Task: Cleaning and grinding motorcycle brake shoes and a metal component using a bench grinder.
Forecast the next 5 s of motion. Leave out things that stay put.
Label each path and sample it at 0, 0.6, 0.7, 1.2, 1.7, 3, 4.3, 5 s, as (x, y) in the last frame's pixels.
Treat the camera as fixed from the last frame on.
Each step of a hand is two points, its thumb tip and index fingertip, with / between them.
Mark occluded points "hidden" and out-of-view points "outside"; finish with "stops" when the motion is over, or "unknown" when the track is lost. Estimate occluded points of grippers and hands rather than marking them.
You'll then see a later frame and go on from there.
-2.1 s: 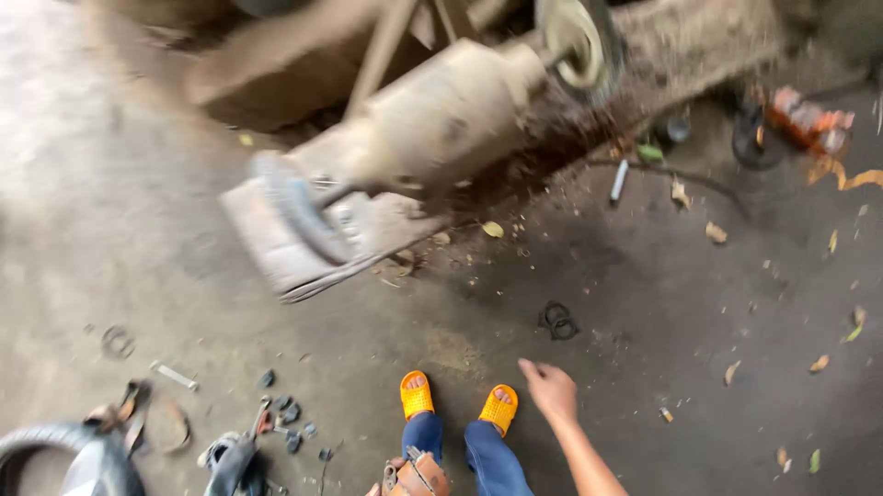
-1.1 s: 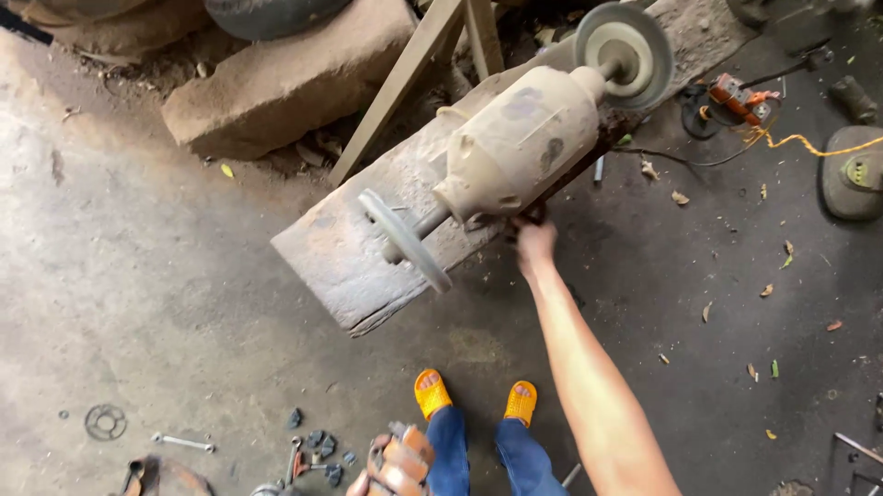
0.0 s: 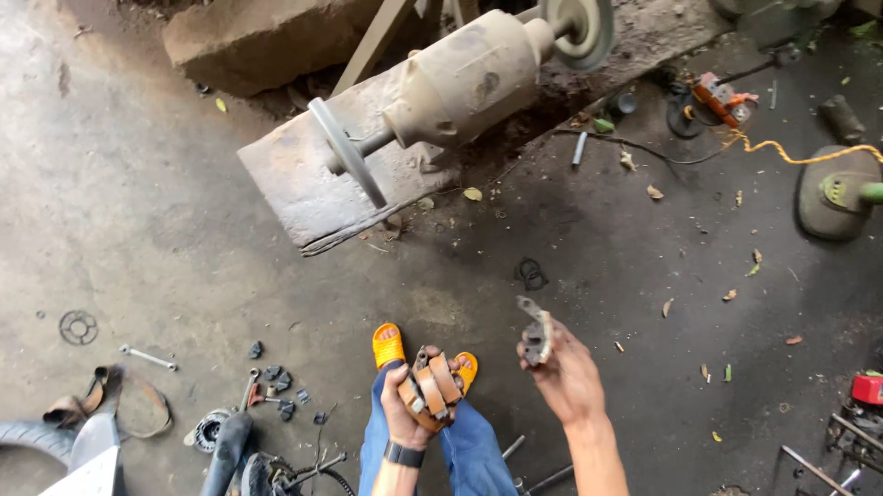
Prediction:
bunch of curved brake shoes: (430, 390) (371, 394) (365, 384) (347, 373) (349, 371) (361, 361) (369, 359) (360, 364)
curved brake shoe: (535, 332) (426, 199) (424, 197) (433, 196) (436, 202) (428, 198) (518, 300) (463, 248)
left hand: (403, 364)/(434, 350) (346, 372)/(378, 357) (338, 363)/(371, 348) (321, 354)/(353, 337) (320, 353)/(354, 335) (334, 338)/(366, 323) (344, 337)/(375, 322) (335, 342)/(365, 327)
right hand: (559, 330)/(537, 315) (432, 197)/(430, 188) (417, 192)/(416, 184) (415, 186)/(416, 183) (429, 191)/(426, 189) (426, 192)/(420, 185) (530, 312)/(533, 273) (478, 242)/(464, 235)

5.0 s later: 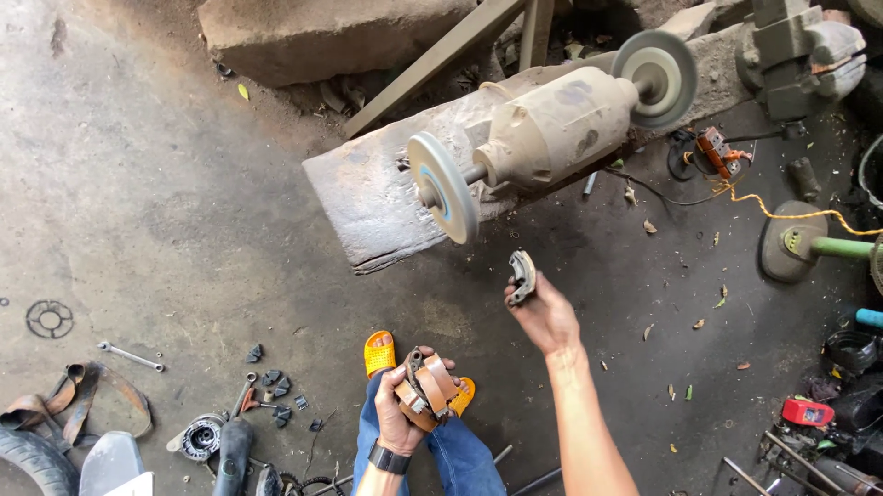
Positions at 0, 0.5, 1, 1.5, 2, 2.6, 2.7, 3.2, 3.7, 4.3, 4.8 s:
curved brake shoe: (521, 277) (494, 231) (497, 222) (496, 230) (504, 229) (511, 242) (498, 231) stops
right hand: (540, 274)/(521, 264) (487, 221)/(481, 214) (492, 213)/(486, 206) (492, 215)/(487, 209) (501, 213)/(493, 208) (519, 235)/(505, 227) (501, 222)/(495, 213) (502, 217)/(494, 209) (502, 216)/(492, 208) (513, 231)/(502, 223) (501, 218)/(494, 210)

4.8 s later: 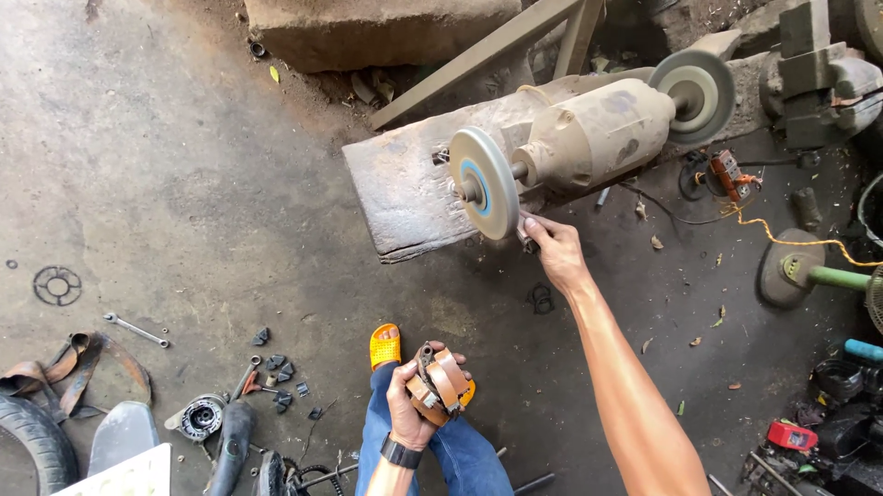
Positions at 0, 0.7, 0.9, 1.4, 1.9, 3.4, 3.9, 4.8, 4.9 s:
bunch of curved brake shoes: (437, 386) (442, 388) (436, 390) (425, 386) (368, 375) (439, 385) stops
curved brake shoe: (527, 234) (530, 237) (522, 226) (534, 273) (409, 242) (404, 223) stops
curved brake shoe: hidden hidden hidden hidden hidden (543, 245) (522, 236) stops
left hand: (413, 362)/(440, 347) (417, 362)/(444, 348) (410, 364)/(438, 349) (398, 363)/(427, 346) (333, 355)/(368, 332) (415, 360)/(444, 349) stops
right hand: (526, 221)/(518, 213) (537, 229)/(525, 222) (519, 217)/(512, 210) (548, 264)/(525, 257) (410, 251)/(415, 237) (558, 244)/(548, 232) (514, 226)/(513, 217) stops

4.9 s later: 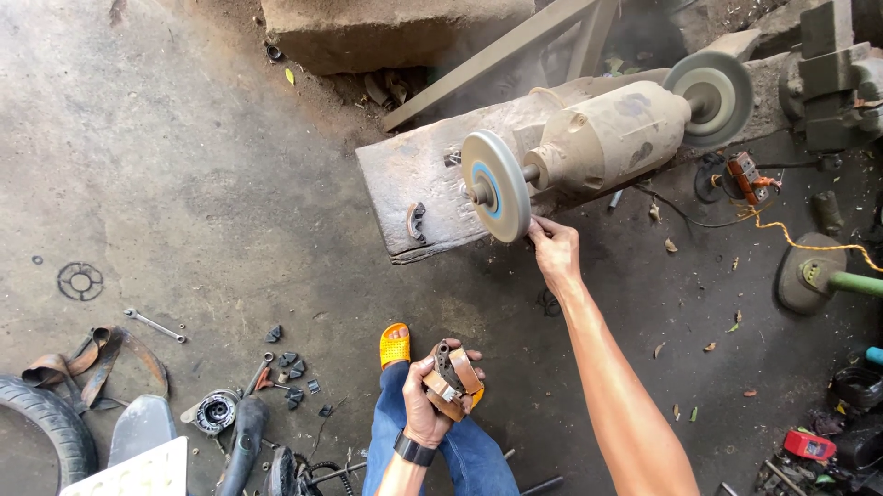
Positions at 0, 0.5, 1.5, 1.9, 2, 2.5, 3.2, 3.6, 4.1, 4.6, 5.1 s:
bunch of curved brake shoes: (453, 382) (453, 380) (451, 381) (458, 381) (457, 380) (456, 380) (458, 380) (459, 381) (470, 384) (456, 374) (445, 378)
curved brake shoe: (533, 231) (532, 230) (535, 229) (537, 239) (541, 255) (531, 229) (540, 235) (572, 310) (564, 299) (539, 231) (541, 226)
left hand: (427, 357)/(456, 344) (428, 355)/(456, 342) (427, 357)/(456, 343) (433, 357)/(462, 344) (434, 358)/(463, 346) (433, 355)/(461, 342) (434, 357)/(462, 344) (437, 358)/(465, 345) (449, 358)/(476, 348) (433, 350)/(460, 338) (421, 356)/(448, 341)
right hand: (527, 219)/(525, 213) (529, 220)/(527, 211) (531, 217)/(526, 210) (545, 237)/(540, 226) (557, 254)/(548, 243) (525, 218)/(521, 212) (541, 228)/(537, 215) (590, 315)/(561, 287) (584, 303)/(564, 294) (544, 229)/(540, 217) (530, 213)/(527, 210)

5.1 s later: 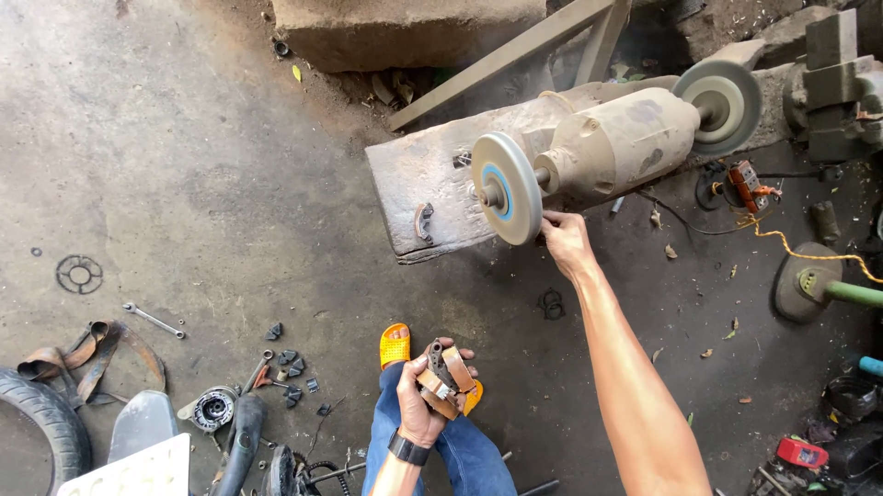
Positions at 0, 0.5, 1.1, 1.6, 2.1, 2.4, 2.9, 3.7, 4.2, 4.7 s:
bunch of curved brake shoes: (446, 379) (447, 379) (449, 379) (447, 379) (453, 376) (450, 377) (454, 383) (393, 379) (422, 342) (495, 362)
curved brake shoe: (544, 229) (544, 230) (539, 229) (544, 232) (548, 242) (541, 229) (545, 239) (463, 297) (438, 222) (438, 222)
left hand: (422, 356)/(449, 341) (422, 355)/(450, 340) (426, 355)/(454, 341) (424, 356)/(451, 341) (430, 351)/(457, 339) (426, 352)/(454, 338) (430, 358)/(458, 344) (362, 359)/(393, 339) (394, 317)/(426, 308) (467, 322)/(505, 332)
right hand: (533, 216)/(529, 213) (539, 215)/(531, 214) (534, 217)/(527, 216) (539, 218)/(532, 215) (557, 241)/(548, 235) (534, 216)/(529, 217) (547, 230)/(540, 226) (457, 291)/(458, 288) (452, 333)/(453, 314) (555, 349)/(537, 333)

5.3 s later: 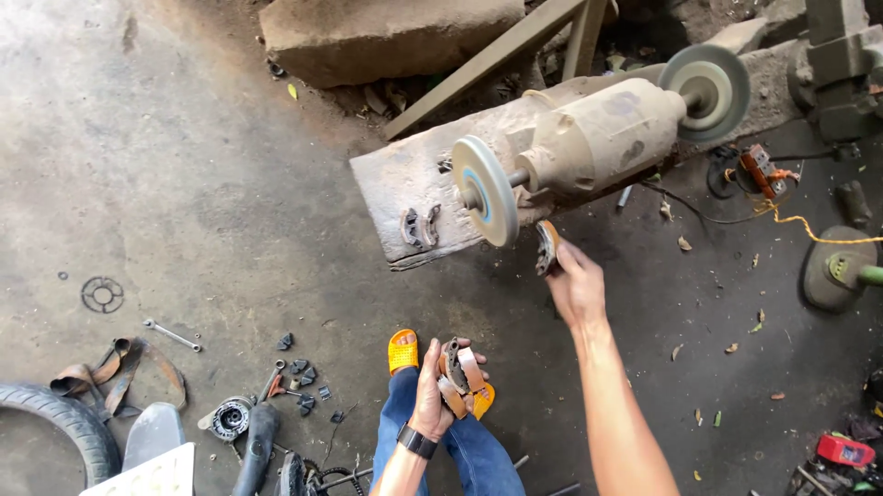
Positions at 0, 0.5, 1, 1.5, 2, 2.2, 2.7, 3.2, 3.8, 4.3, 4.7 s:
curved brake shoe: (546, 247) (531, 236) (535, 236) (536, 234) (536, 226) (539, 231) (545, 247) (538, 232) (546, 246) (537, 237) (546, 243)
right hand: (564, 245)/(549, 234) (523, 220)/(521, 218) (530, 219)/(528, 217) (532, 218)/(527, 218) (533, 213)/(529, 208) (536, 214)/(532, 208) (556, 240)/(546, 231) (537, 217)/(530, 209) (557, 241)/(543, 230) (535, 225)/(529, 215) (554, 235)/(541, 223)

